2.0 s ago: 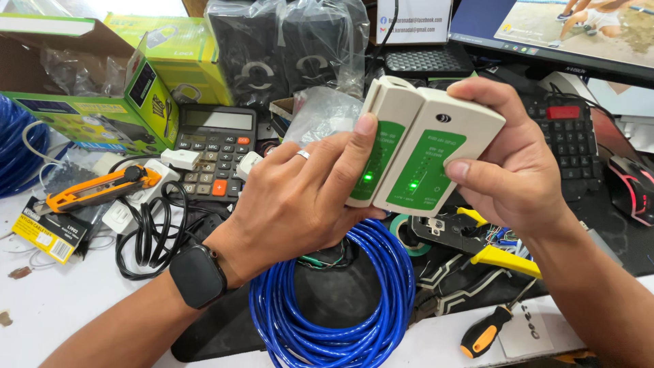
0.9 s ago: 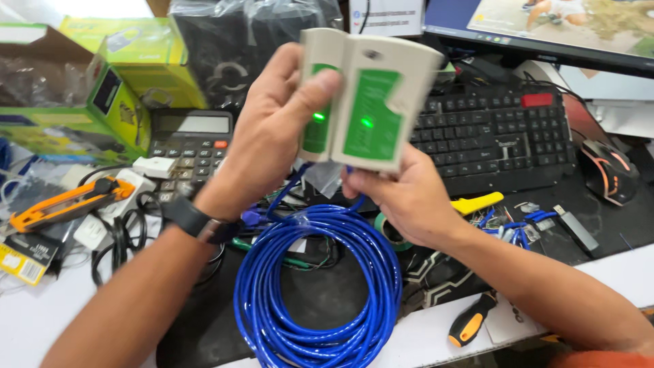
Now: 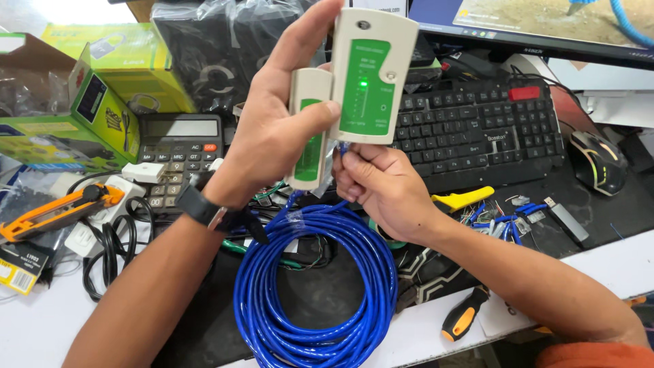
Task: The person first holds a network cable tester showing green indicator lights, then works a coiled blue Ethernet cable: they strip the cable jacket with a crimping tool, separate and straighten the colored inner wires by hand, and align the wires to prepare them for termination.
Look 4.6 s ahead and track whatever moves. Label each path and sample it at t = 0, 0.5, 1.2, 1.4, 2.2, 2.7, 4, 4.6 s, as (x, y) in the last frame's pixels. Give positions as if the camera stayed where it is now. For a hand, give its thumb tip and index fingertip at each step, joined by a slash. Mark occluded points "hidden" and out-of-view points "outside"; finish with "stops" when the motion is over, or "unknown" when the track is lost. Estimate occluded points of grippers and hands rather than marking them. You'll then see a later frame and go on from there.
white and green network cable tester: (360, 92) (302, 93) (265, 133) (264, 139) (255, 140) (263, 150) (276, 174) (98, 81)
coiled blue Ethernet cable: (315, 284) (257, 310) (195, 324) (195, 332) (180, 333) (188, 344) (244, 340) (186, 343)
left hand: (334, 108)/(331, 3) (264, 45)/(254, 32) (202, 85)/(189, 77) (197, 89)/(184, 71) (193, 85)/(193, 80) (197, 105)/(190, 100) (243, 124)/(229, 127) (6, 10)/(0, 49)
right hand: (350, 159)/(345, 168) (325, 175)/(311, 162) (295, 205)/(281, 202) (294, 208)/(281, 206) (290, 210)/(277, 198) (297, 211)/(288, 209) (281, 247)/(274, 224) (265, 243)/(258, 234)

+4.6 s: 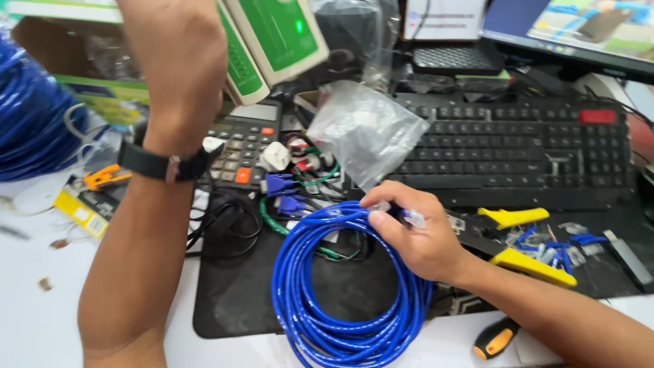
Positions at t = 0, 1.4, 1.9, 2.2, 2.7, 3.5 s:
white and green network cable tester: (268, 39) (331, 74) (332, 74) (332, 71) (333, 73) (311, 70)
coiled blue Ethernet cable: (350, 284) (355, 282) (370, 279) (372, 274) (374, 268) (319, 299)
left hand: outside/(196, 2) (327, 85)/(346, 70) (324, 82)/(361, 66) (323, 81)/(364, 61) (325, 80)/(364, 57) (209, 141)/(194, 82)
right hand: (374, 217)/(366, 207) (373, 221)/(366, 211) (383, 223)/(378, 211) (385, 219)/(379, 209) (384, 218)/(382, 209) (334, 242)/(351, 184)

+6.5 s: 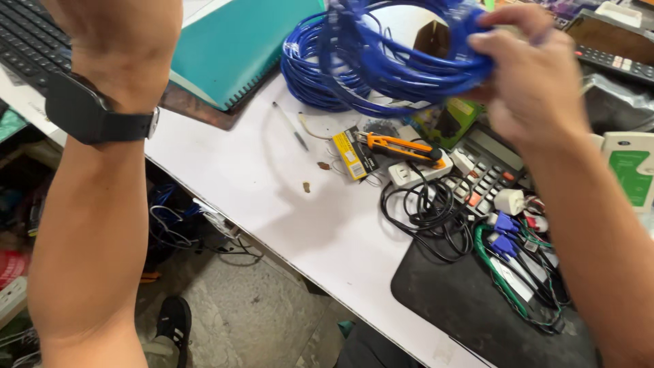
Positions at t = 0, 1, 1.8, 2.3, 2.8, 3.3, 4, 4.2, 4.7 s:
coiled blue Ethernet cable: (404, 51) (358, 36) (358, 36) (358, 36) (358, 36) (358, 36) hidden hidden hidden
coiled blue Ethernet cable: hidden hidden (631, 110) outside outside outside outside outside outside
coiled blue Ethernet cable: hidden hidden (457, 67) (397, 109) (421, 165) (449, 180) stops
right hand: (480, 40)/(491, 21) (470, 40)/(452, 21) outside outside outside outside outside outside outside

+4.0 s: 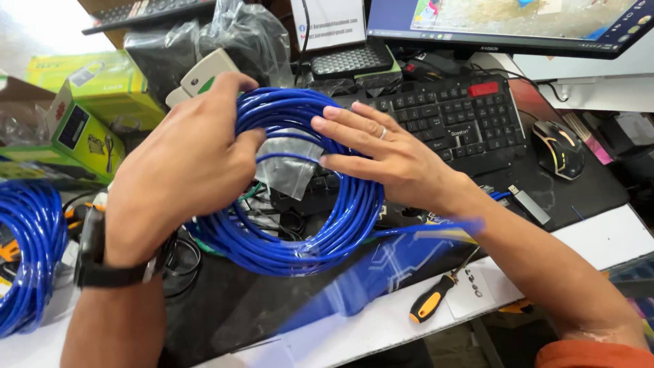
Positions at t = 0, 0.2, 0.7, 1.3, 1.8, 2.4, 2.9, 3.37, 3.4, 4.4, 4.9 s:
coiled blue Ethernet cable: (286, 182) (256, 139) (191, 90) (148, 102) (157, 187) (172, 180) (178, 168) (195, 159) (199, 156) (203, 160) (206, 154)
yellow-handled crimping tool: (404, 217) (404, 217) (404, 217) (404, 217) (404, 217) (404, 217) (404, 217) (404, 217) (404, 217) (402, 213) (420, 113)
left hand: (261, 129)/(252, 87) (182, 99)/(165, 60) (89, 75)/(73, 60) (86, 95)/(60, 55) (250, 75)/(249, 37) (366, 102)/(343, 51) (364, 123)/(359, 101) (379, 131)/(367, 123) (379, 131)/(367, 123) (371, 117)/(364, 108) (356, 98)/(353, 90)
right hand: (352, 179)/(330, 163) (395, 122)/(372, 73) (379, 148)/(401, 63) (311, 126)/(299, 129) (279, 158)/(268, 172) (349, 159)/(340, 137) (389, 133)/(383, 120) (405, 144)/(400, 114) (409, 147)/(404, 119) (420, 229)/(389, 183) (438, 110)/(401, 105)

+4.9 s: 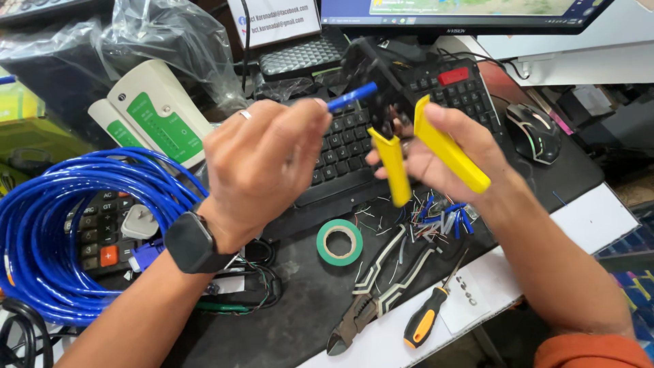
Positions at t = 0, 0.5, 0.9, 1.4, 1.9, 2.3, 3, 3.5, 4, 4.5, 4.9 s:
coiled blue Ethernet cable: (94, 235) (92, 233) (86, 233) (86, 237) (93, 235) (95, 234) (97, 235) (99, 234) (99, 234) (106, 230) (98, 237)
yellow-handled crimping tool: (401, 114) (384, 115) (381, 116) (382, 122) (385, 139) (373, 138) (368, 145) (367, 146) (366, 154) stops
left hand: (322, 114)/(317, 105) (325, 135)/(334, 119) (329, 138)/(335, 120) (339, 155)/(348, 131) (358, 167)/(370, 143) (356, 155)/(360, 135) (349, 161)/(357, 154) (353, 163)/(357, 160) (355, 170)/(365, 157) (361, 168)/(369, 156) (356, 168)/(365, 161)
right hand: (431, 117)/(381, 112) (412, 140)/(371, 121) (399, 146)/(359, 124) (393, 180)/(355, 137) (380, 212)/(358, 170) (373, 195)/(376, 111) (374, 182)/(386, 107) (373, 185)/(381, 107) (380, 192)/(378, 113) (389, 196)/(378, 112) (388, 199)/(381, 114)

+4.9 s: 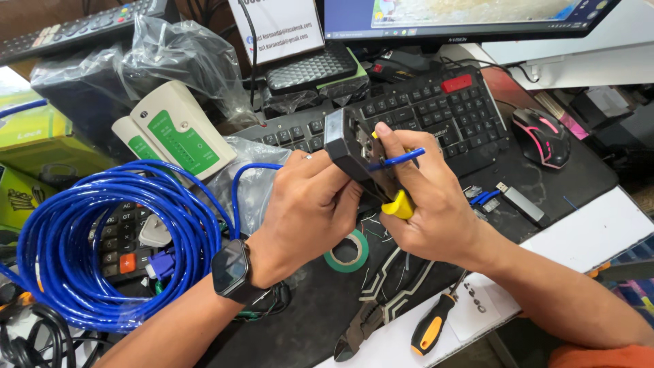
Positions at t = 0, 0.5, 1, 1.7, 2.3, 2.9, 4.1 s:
coiled blue Ethernet cable: (118, 247) (121, 245) (119, 244) (120, 245) (121, 247) (117, 248) (103, 257)
yellow-handled crimping tool: (368, 164) (371, 166) (372, 165) (373, 164) (377, 180) (372, 203) (410, 218)
left hand: (359, 178)/(367, 171) (360, 184)/(369, 178) (362, 185)/(371, 177) (368, 184)/(376, 174) (356, 198)/(365, 182) (363, 219)/(368, 193) (337, 151)/(337, 137)
right hand: (391, 207)/(380, 126) (392, 202)/(384, 128) (392, 200)/(384, 129) (389, 195)/(386, 138) (390, 195)/(393, 141) (393, 207)/(395, 141) (380, 237)/(382, 161)

